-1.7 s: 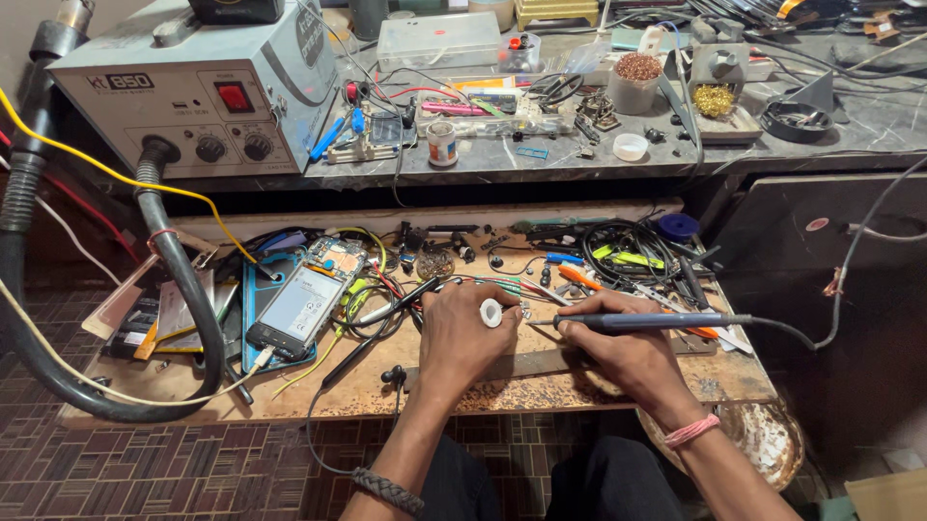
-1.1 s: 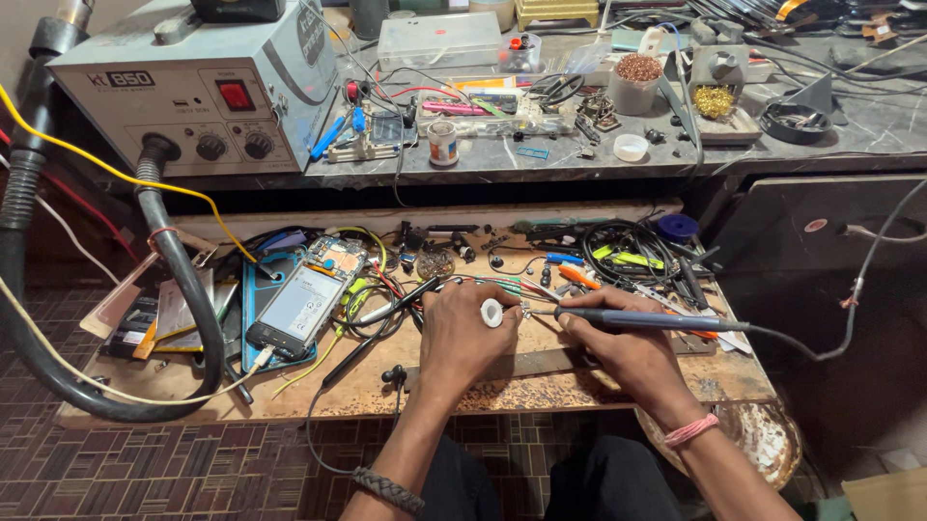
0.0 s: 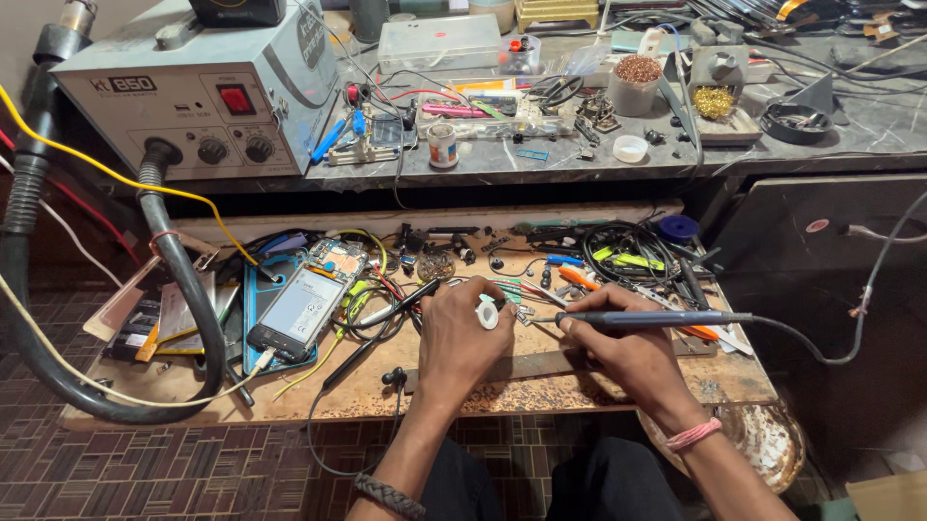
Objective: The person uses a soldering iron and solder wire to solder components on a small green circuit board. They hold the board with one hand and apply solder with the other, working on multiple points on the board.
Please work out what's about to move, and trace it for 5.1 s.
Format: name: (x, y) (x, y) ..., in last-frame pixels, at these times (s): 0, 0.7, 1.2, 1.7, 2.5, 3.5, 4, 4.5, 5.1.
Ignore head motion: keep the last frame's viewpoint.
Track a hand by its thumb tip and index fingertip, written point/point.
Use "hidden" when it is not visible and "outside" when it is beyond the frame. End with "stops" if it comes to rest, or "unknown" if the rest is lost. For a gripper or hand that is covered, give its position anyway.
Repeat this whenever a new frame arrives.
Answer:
blue-grey soldering iron: (640, 318) (649, 317) (644, 321) (644, 324) (646, 327) (640, 327) (648, 322) (629, 343) (633, 335)
white solder wire spool: (487, 314) (488, 303) (493, 302) (496, 310) (490, 296) (487, 296) (490, 301) (522, 328) (529, 329)
left hand: (510, 312)/(497, 302) (504, 309)/(487, 293) (517, 322)/(499, 292) (513, 321)/(506, 296) (499, 309)/(488, 297) (497, 306)/(487, 282) (499, 308)/(490, 277) (521, 344)/(519, 306) (532, 348)/(529, 301)
right hand: (567, 326)/(570, 319) (570, 316)/(569, 305) (572, 312)/(566, 296) (571, 313)/(564, 295) (569, 315)/(562, 302) (564, 323)/(560, 316) (575, 306)/(565, 290) (549, 350)/(546, 290) (549, 341)/(544, 293)

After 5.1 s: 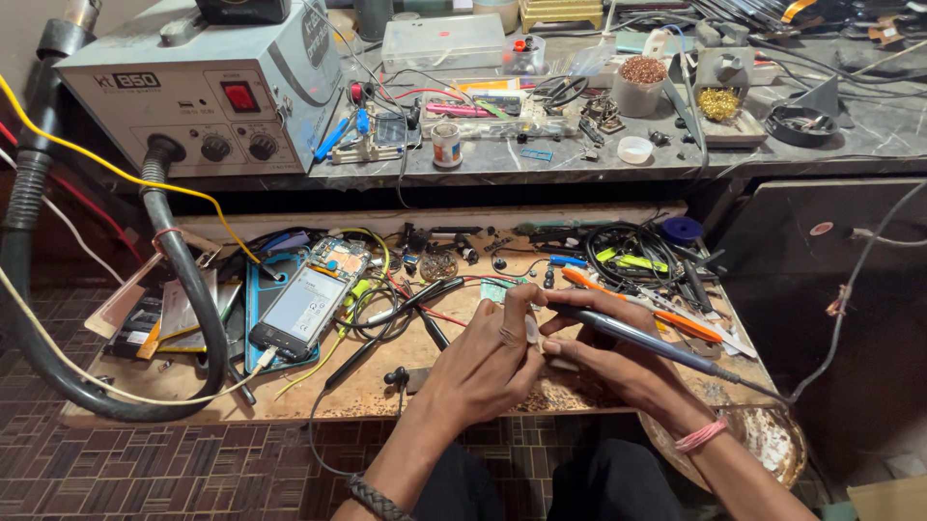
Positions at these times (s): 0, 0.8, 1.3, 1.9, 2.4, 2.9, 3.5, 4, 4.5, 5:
blue-grey soldering iron: (634, 336) (634, 331) (631, 331) (654, 330) (646, 340) stops
white solder wire spool: (530, 329) (537, 327) (535, 313) (495, 296) (495, 304) stops
small green circuit board: (494, 292) (494, 292) (494, 292) (516, 296) stops
left hand: (533, 348)/(531, 301) (537, 345)/(538, 319) (533, 333)/(524, 311) (513, 302)/(495, 312) (511, 311)/(502, 316) stops
right hand: (550, 341)/(546, 292) (562, 327)/(556, 285) (565, 320)/(559, 279) (597, 302)/(569, 283) (569, 323)/(565, 312) (565, 323)/(567, 314) (563, 326)/(563, 313) (563, 327)/(561, 317) (563, 321)/(561, 312) (564, 320)/(563, 314)

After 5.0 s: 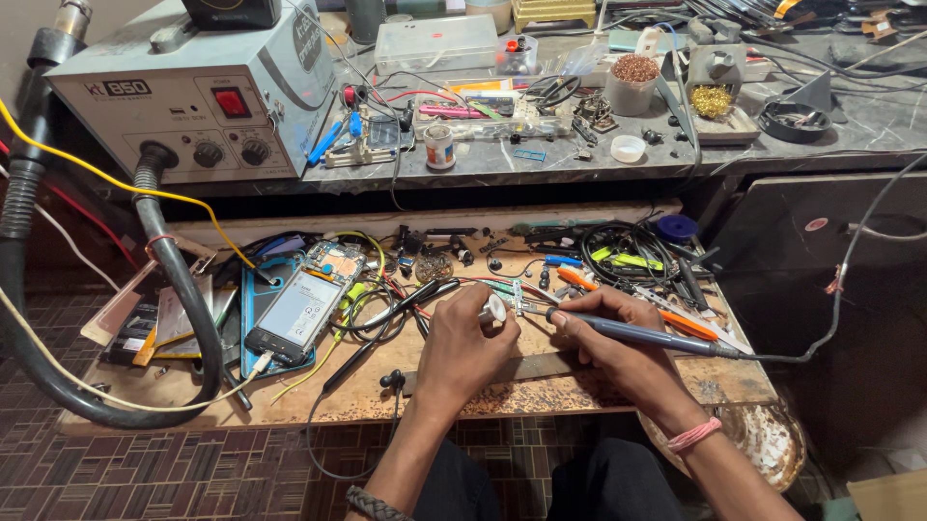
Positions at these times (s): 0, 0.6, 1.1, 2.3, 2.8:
blue-grey soldering iron: (637, 333) (634, 336) (636, 337) (596, 351) (592, 348)
right hand: (559, 319)/(558, 313) (559, 321)/(560, 317) (557, 321)/(558, 316) (567, 313)/(569, 285) (565, 308)/(564, 279)

